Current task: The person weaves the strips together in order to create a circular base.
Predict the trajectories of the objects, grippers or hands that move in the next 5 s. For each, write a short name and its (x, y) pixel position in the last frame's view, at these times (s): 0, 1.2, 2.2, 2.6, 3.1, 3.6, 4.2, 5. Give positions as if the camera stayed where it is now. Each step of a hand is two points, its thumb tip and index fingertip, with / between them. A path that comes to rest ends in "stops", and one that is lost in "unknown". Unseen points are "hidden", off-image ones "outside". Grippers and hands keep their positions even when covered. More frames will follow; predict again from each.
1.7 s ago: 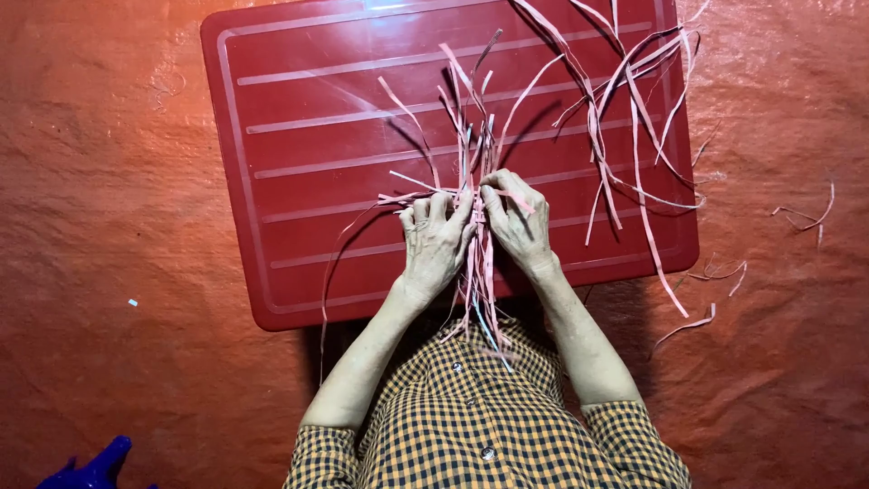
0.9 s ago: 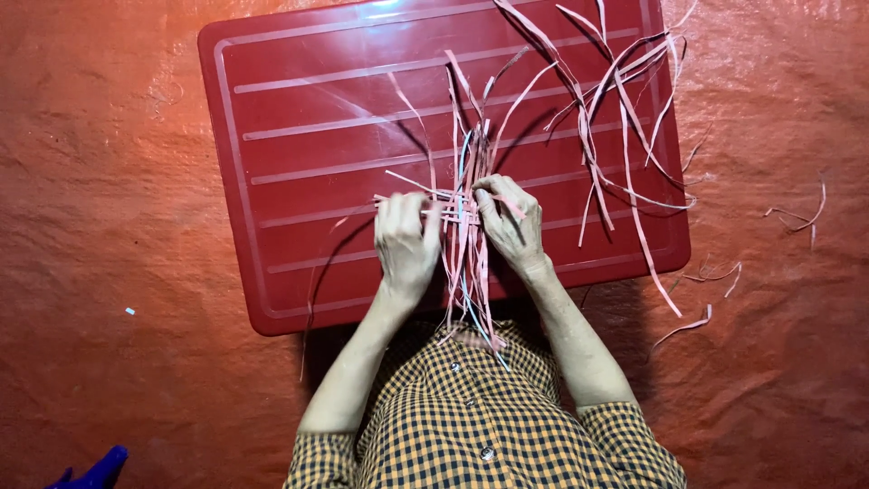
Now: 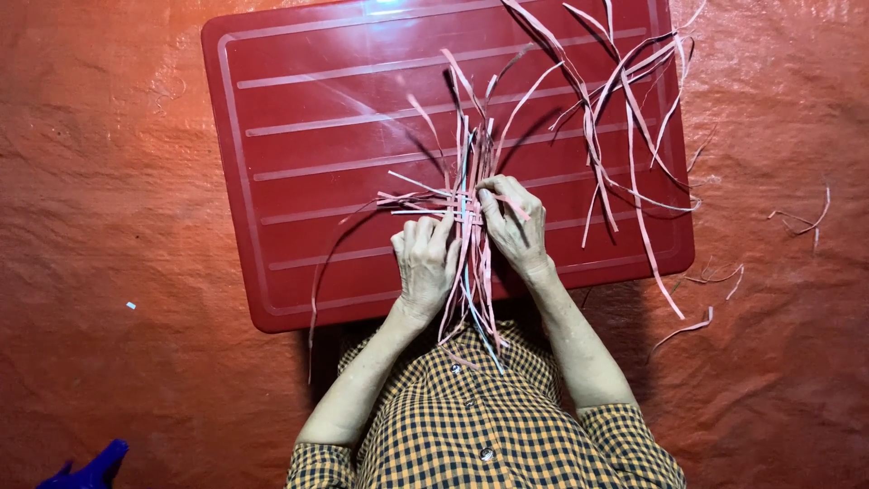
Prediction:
left hand: (462, 241)/(453, 216) (467, 167)/(467, 159) (452, 166)/(455, 143) (470, 164)/(460, 159) (466, 165)/(466, 163) (474, 171)/(470, 168) (461, 194)/(457, 199) (465, 179)/(463, 172)

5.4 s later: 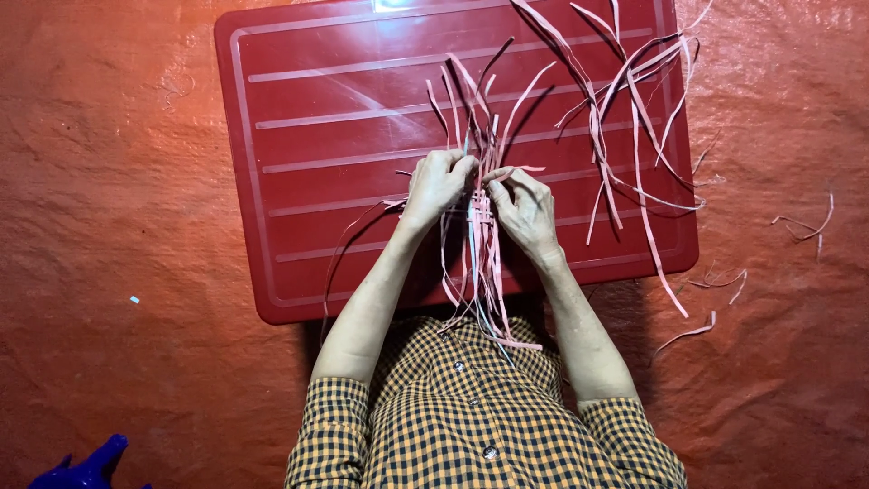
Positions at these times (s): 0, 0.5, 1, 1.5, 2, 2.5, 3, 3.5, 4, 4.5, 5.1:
left hand: (475, 159)/(472, 173) (470, 164)/(476, 160) (475, 165)/(478, 157) (450, 206)/(440, 208) (451, 234)/(441, 219) (452, 235)/(449, 224) (437, 227)/(439, 201) (457, 224)/(456, 209) (476, 183)/(463, 145) (483, 189)/(471, 158) (472, 178)/(471, 172)

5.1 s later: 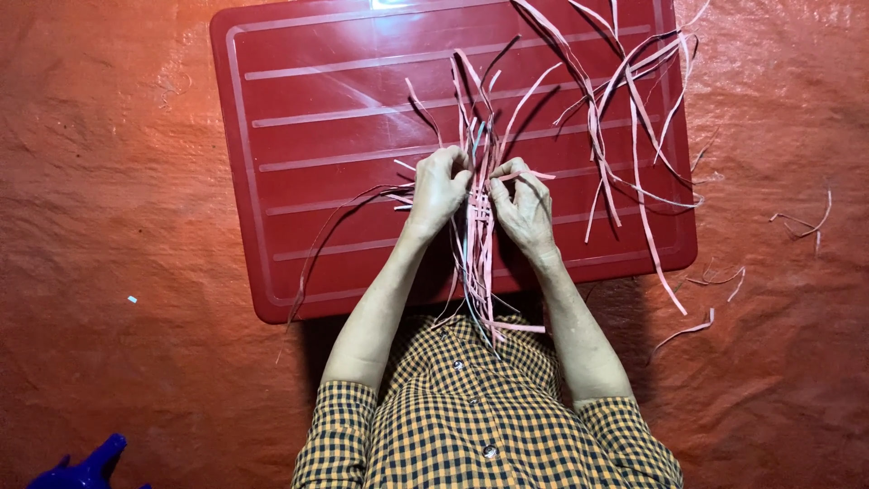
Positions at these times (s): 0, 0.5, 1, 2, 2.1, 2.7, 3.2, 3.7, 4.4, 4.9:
left hand: (471, 175)/(469, 169) (476, 186)/(473, 169) (479, 186)/(473, 171) (471, 177)/(474, 168) (470, 181)/(470, 174) (449, 198)/(460, 174) (450, 195)/(456, 184) (456, 204)/(463, 187) stops
right hand: (495, 180)/(494, 176) (495, 178)/(493, 177) (494, 179)/(492, 177) (488, 180)/(480, 179) (487, 179)/(482, 176) (476, 191)/(480, 177) (482, 201)/(480, 185) (482, 203)/(483, 187) (483, 212)/(480, 203) (483, 212)/(471, 195)

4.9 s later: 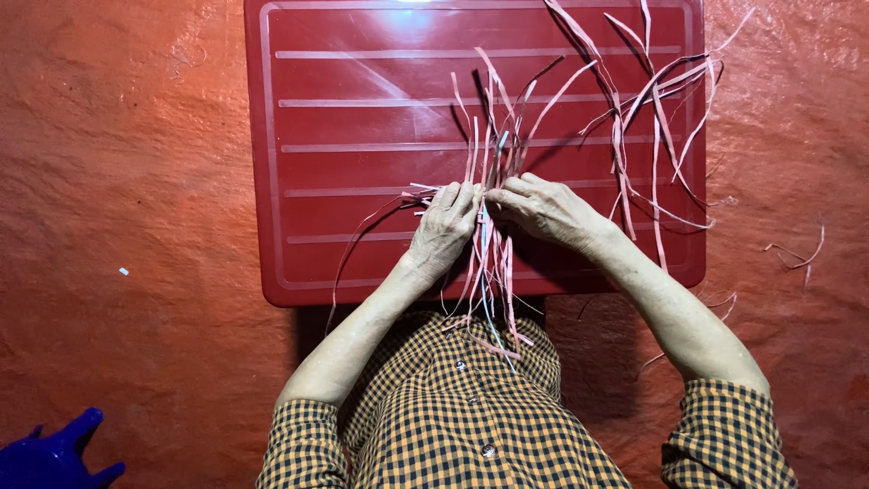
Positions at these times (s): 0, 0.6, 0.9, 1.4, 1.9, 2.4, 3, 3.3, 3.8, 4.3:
left hand: (468, 207)/(480, 189) (470, 203)/(482, 187) (473, 204)/(493, 188) (473, 204)/(494, 188) (474, 204)/(495, 188) (469, 203)/(486, 183) (470, 203)/(489, 185) (471, 203)/(490, 184) (470, 205)/(483, 188) (460, 224)/(473, 182)
right hand: (499, 215)/(488, 196) (500, 211)/(495, 179) (502, 210)/(500, 173) (506, 208)/(511, 178) (504, 208)/(499, 186) (507, 203)/(504, 180) (514, 213)/(507, 195) (510, 217)/(504, 193) (503, 217)/(490, 183) (503, 218)/(492, 183)

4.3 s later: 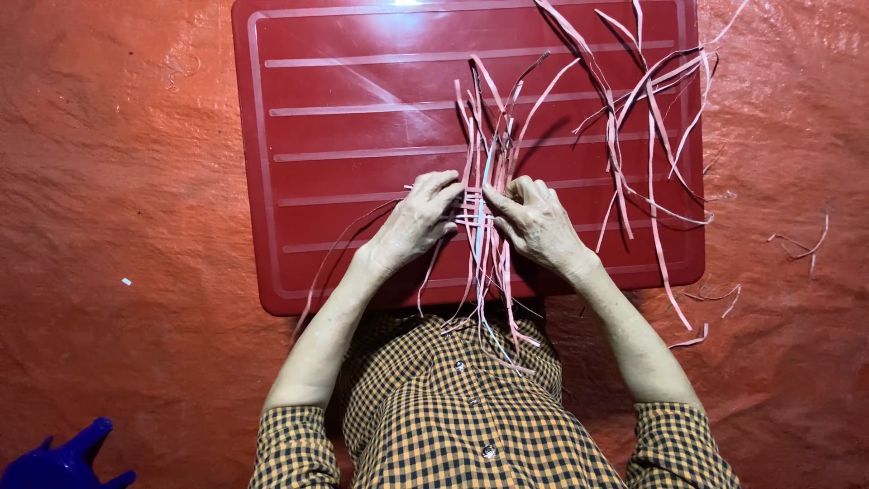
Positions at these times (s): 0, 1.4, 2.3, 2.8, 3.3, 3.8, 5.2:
left hand: (453, 228)/(464, 186) (470, 227)/(476, 184) (472, 225)/(473, 187) (472, 220)/(460, 185) (475, 222)/(471, 191) (475, 219)/(471, 183) (450, 184)/(443, 184)

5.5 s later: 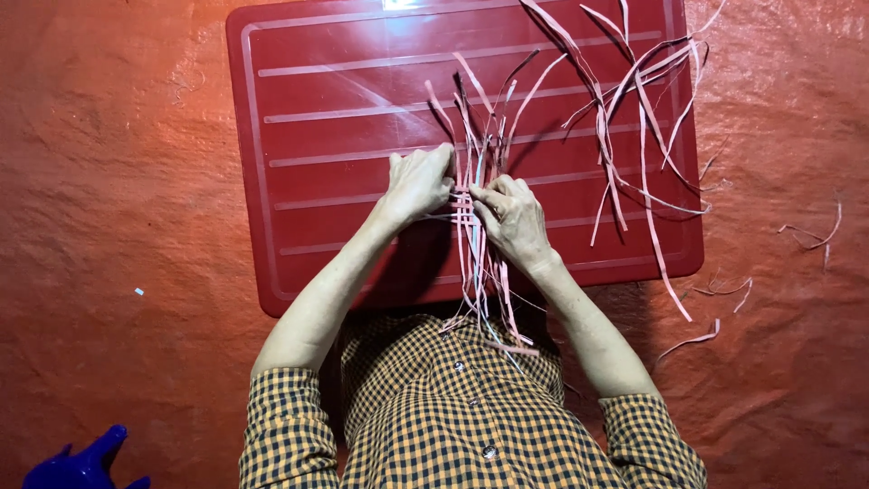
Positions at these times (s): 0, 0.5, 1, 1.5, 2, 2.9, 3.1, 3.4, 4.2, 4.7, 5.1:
left hand: (448, 183)/(447, 173) (443, 174)/(448, 152) (428, 174)/(431, 176) (439, 179)/(439, 181) (435, 150)/(445, 146) (438, 197)/(443, 134) (452, 185)/(444, 135) (448, 168)/(460, 164) (469, 165)/(462, 157) (451, 176)/(447, 174) (455, 179)/(462, 171)

